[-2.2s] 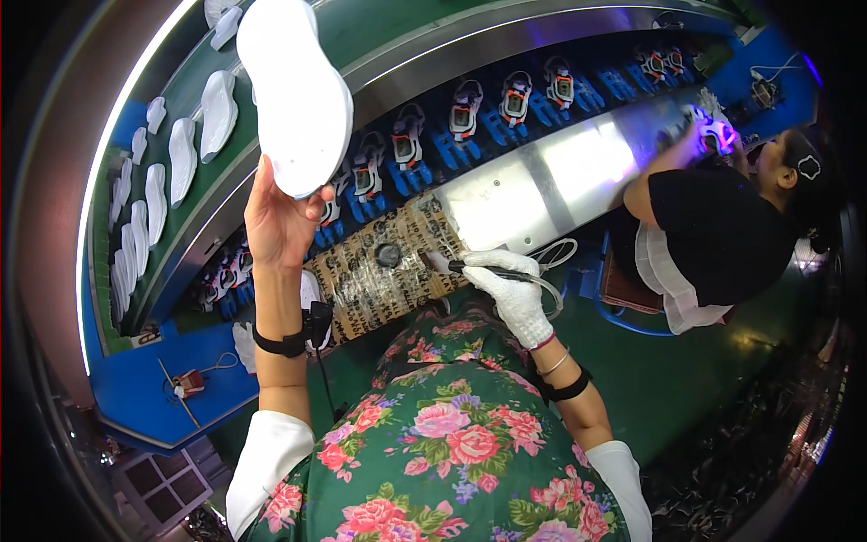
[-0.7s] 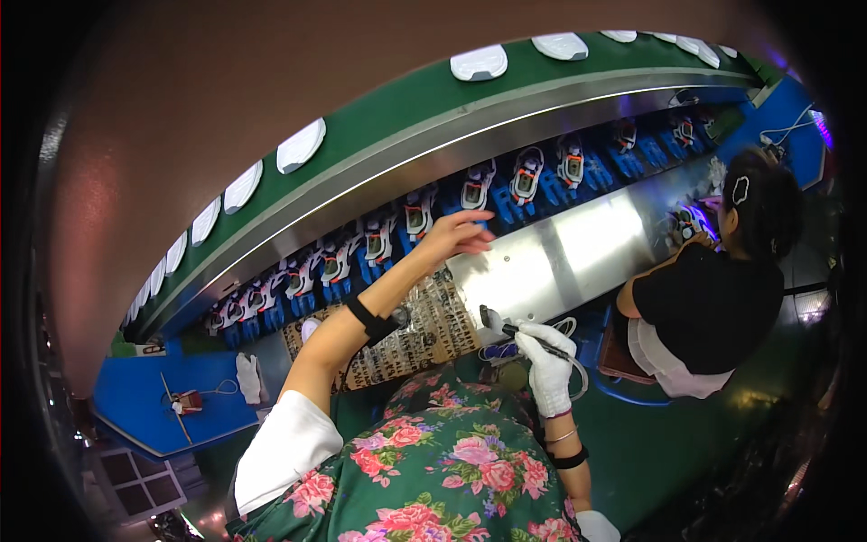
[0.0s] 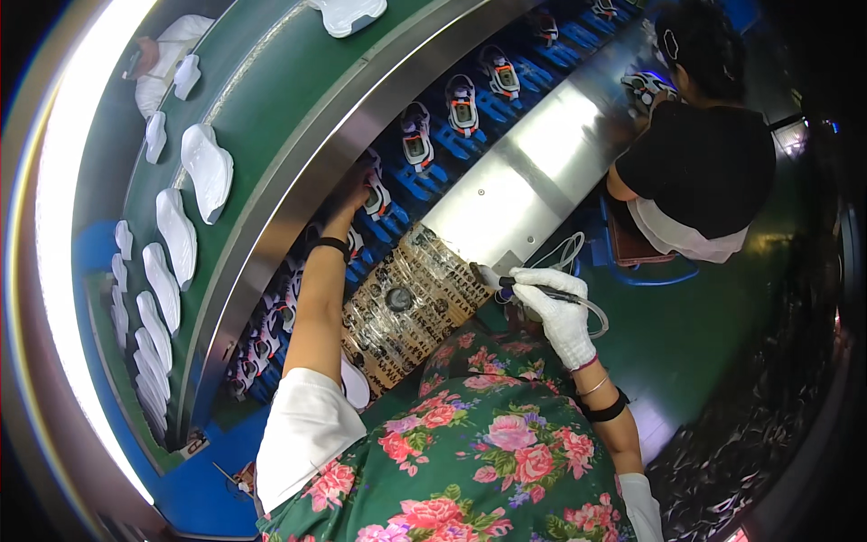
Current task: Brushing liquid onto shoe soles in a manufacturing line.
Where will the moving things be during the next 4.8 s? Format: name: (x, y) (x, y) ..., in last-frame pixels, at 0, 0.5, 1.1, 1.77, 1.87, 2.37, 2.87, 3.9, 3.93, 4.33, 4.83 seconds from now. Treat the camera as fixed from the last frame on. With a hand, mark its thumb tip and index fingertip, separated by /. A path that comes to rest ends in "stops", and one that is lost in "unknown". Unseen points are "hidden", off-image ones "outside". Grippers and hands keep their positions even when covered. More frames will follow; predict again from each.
black-handled brush with feed tube: (518, 283) (527, 276) (475, 300) (462, 319) (463, 319) (453, 313) (450, 309) (445, 304) (445, 303) (449, 304) (462, 316)
navy, white and orange sneaker upper: (375, 190) (372, 195) (358, 360) (368, 355) (369, 354) (366, 354) (349, 347) (366, 348) stops
navy, white and orange sneaker upper: (351, 241) (351, 241) (351, 241) (351, 241) (351, 241) (351, 241) (351, 241) (351, 241) (351, 241) (351, 241) (340, 223)
left hand: (365, 186)/(372, 172) (355, 188)/(364, 170) (358, 361)/(362, 342) (374, 360)/(378, 343) (376, 361)/(380, 344) (366, 349)/(370, 339) (337, 320)/(342, 311) (375, 355)/(379, 341) (375, 356)/(379, 342) (357, 331)/(358, 320) (335, 228)/(339, 213)
right hand: (521, 291)/(518, 279) (531, 282)/(529, 270) (482, 304)/(476, 289) (468, 324)/(462, 308) (468, 324)/(462, 308) (459, 315)/(453, 300) (454, 311)/(450, 293) (450, 305)/(446, 289) (450, 305)/(446, 289) (455, 307)/(453, 291) (469, 317)/(467, 303)

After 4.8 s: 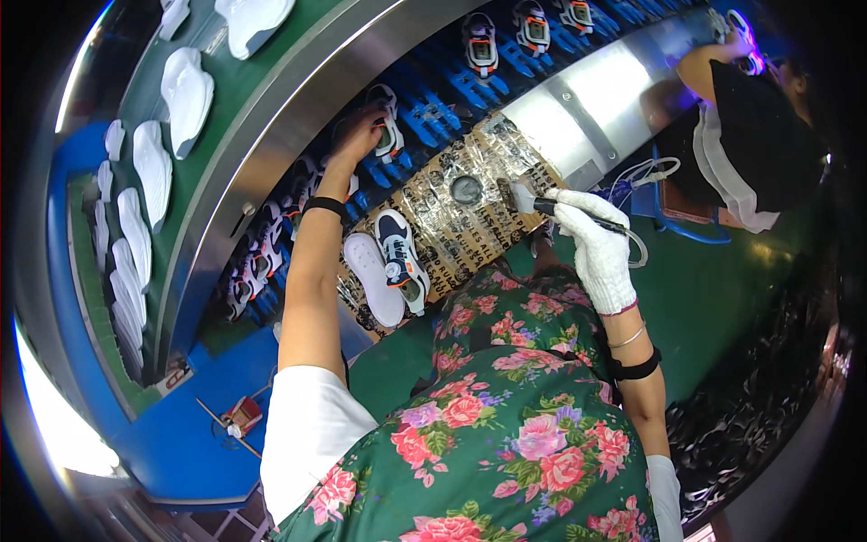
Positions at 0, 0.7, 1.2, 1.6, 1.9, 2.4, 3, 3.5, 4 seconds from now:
black-handled brush with feed tube: (555, 209) (565, 213) (569, 209) (561, 209) (562, 209) (564, 212) (568, 196) (600, 201) (571, 177)
navy, white and orange sneaker upper: (385, 122) (378, 132) (422, 180) (426, 199) (422, 192) (418, 182) (427, 192) (414, 100) (416, 96)
left hand: (377, 127)/(385, 112) (370, 144)/(375, 126) (407, 184)/(414, 168) (419, 192)/(419, 182) (410, 165)/(413, 164) (404, 153)/(408, 153) (411, 187)/(412, 174) (409, 99)/(413, 88) (400, 146)/(392, 125)
right hand: (565, 210)/(562, 194) (573, 216)/(570, 199) (577, 211)/(573, 194) (569, 212)/(564, 194) (571, 212)/(566, 196) (575, 213)/(568, 197) (575, 200)/(573, 183) (606, 206)/(605, 191) (579, 180)/(574, 166)

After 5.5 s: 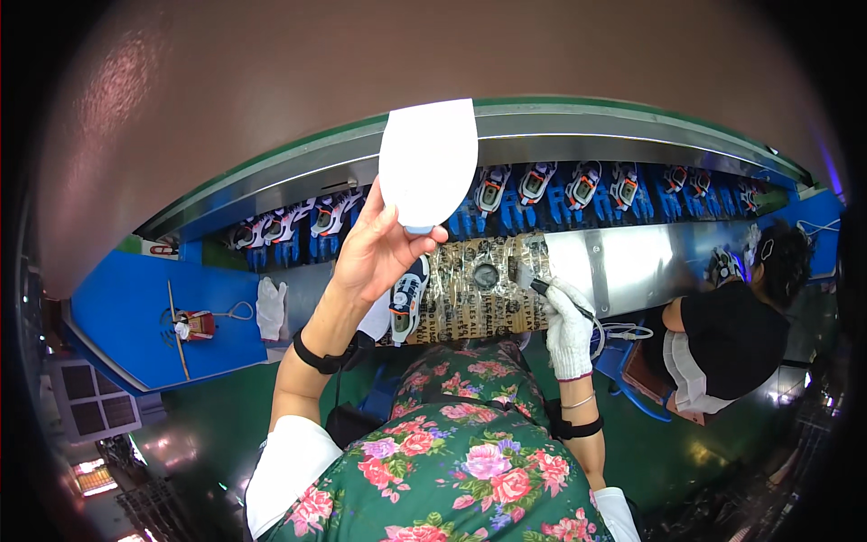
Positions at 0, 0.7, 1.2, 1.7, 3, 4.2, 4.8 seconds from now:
black-handled brush with feed tube: (547, 291) (547, 300) (542, 295) (557, 303) (532, 287) (575, 301) (568, 290)
navy, white and orange sneaker upper: (408, 298) (408, 298) (412, 283) (421, 243) (500, 178) stops
white shoe sole: (427, 163) (422, 107) (420, 76) (420, 76) (420, 76) (569, 41) (554, 42)
left hand: (389, 202)/(403, 162) (413, 192)/(419, 168) (419, 313)/(413, 285) (424, 257)/(420, 232) (395, 163)/(400, 152) (571, 69)/(568, 51) (586, 66)/(565, 30)
right hand: (553, 293)/(554, 281) (554, 303)/(555, 291) (550, 297)/(550, 285) (565, 308)/(566, 296) (538, 288)/(540, 276) (575, 304)/(578, 292) (570, 290)/(570, 279)

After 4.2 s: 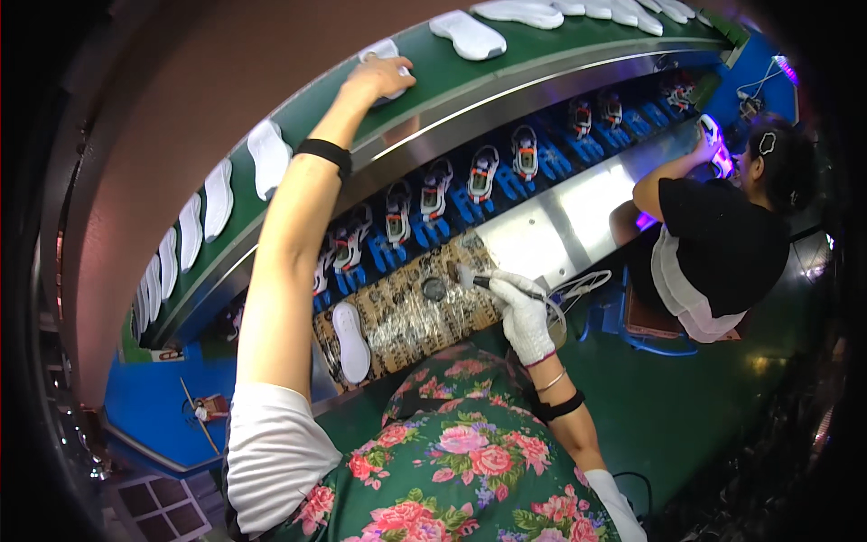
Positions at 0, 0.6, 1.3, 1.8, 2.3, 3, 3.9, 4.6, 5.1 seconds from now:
black-handled brush with feed tube: (492, 283) (482, 277) (493, 266) (487, 265) (517, 262) (495, 252) (407, 288) (369, 294) (391, 334)
white shoe sole: (467, 34) (467, 34) (377, 71) (382, 86) (290, 143) stops
white shoe sole: (383, 65) (292, 122) (219, 188) stops
white shoe sole: (519, 14) (519, 14) (519, 14) (519, 14) (519, 14) (387, 106) (416, 302) (413, 309) (412, 309)
left hand: (408, 83)/(404, 67) (408, 77)/(385, 54) (427, 80)/(421, 63) (422, 78)/(415, 57) (553, 46)/(532, 13) (408, 117)/(409, 95) (350, 298)/(407, 276) (341, 307)/(398, 279) (333, 305)/(394, 278)
right hand: (493, 286)/(492, 274) (483, 276)/(481, 266) (499, 268)/(496, 257) (490, 266)/(488, 256) (520, 266)/(517, 255) (497, 251)/(492, 242) (409, 298)/(404, 280) (388, 329)/(370, 318) (393, 342)/(379, 330)

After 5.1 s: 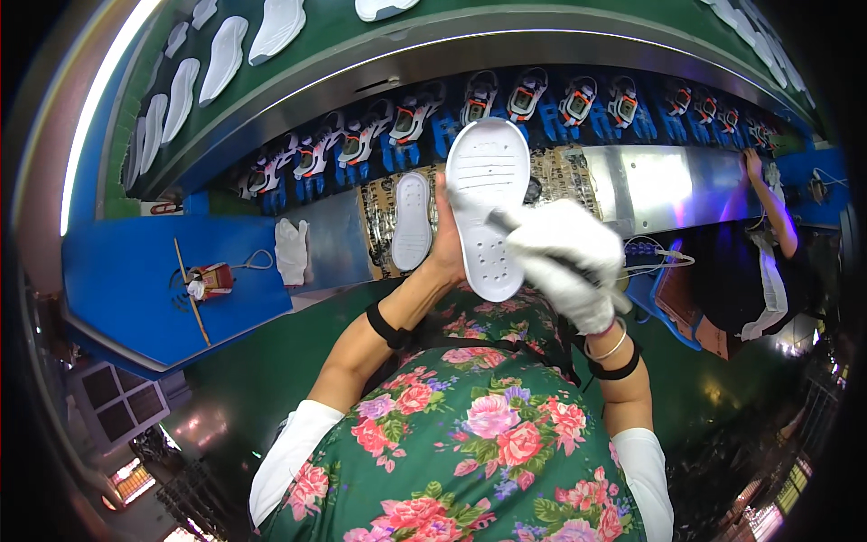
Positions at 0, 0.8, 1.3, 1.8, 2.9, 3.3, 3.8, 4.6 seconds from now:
black-handled brush with feed tube: (528, 236) (494, 255) (522, 248) (533, 252) (601, 219) (578, 223) (598, 195) (560, 254)
white shoe sole: (488, 207) (475, 165) (495, 157) (520, 176) (543, 198) (544, 204) (529, 156) (534, 139)
left hand: (421, 175)/(507, 168) (411, 141)/(507, 153) (432, 110)/(526, 136) (475, 116)/(547, 159) (496, 186)/(554, 189) (508, 195)/(552, 197) (487, 145)/(549, 137) (488, 120)/(560, 133)
right hand: (522, 246)/(518, 226) (513, 275)/(506, 265) (525, 281)/(522, 269) (544, 278)/(540, 270) (599, 240)/(609, 220) (579, 253)/(582, 235) (597, 229)/(604, 209) (569, 273)/(570, 258)

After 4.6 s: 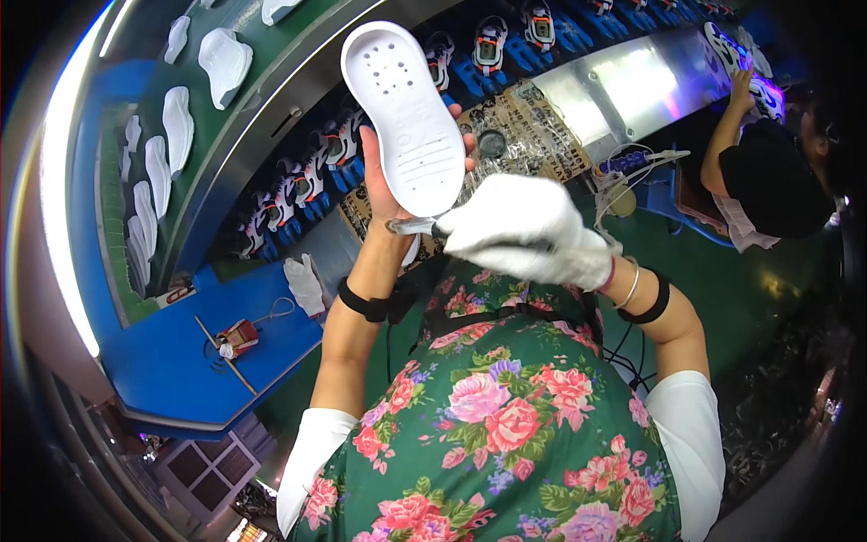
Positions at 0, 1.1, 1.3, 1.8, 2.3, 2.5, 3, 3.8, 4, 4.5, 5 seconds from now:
black-handled brush with feed tube: (450, 228) (495, 182) (522, 158) (624, 127) (642, 147) (640, 139) (652, 143) (622, 69) (595, 77) (578, 54) (572, 64)
white shoe sole: (405, 119) (450, 88) (473, 108) (494, 51) hidden hidden hidden hidden hidden hidden hidden
white shoe sole: hidden hidden hidden hidden hidden hidden outside (519, 173) (537, 180) (531, 111) (528, 120)
left hand: (357, 126)/(438, 96) (393, 91)/(475, 77) (423, 100)/(489, 93) (418, 54)/(503, 38) outside unknown
right hand: (474, 241)/(458, 229) (498, 217)/(494, 202) (528, 178)/(520, 157) (637, 146)/(636, 129) (637, 153)/(636, 140) (646, 145)/(643, 135) (653, 148)/(650, 139) (639, 81)/(626, 62) (607, 87)/(594, 68) (593, 87)/(585, 57) (584, 112)/(576, 83)

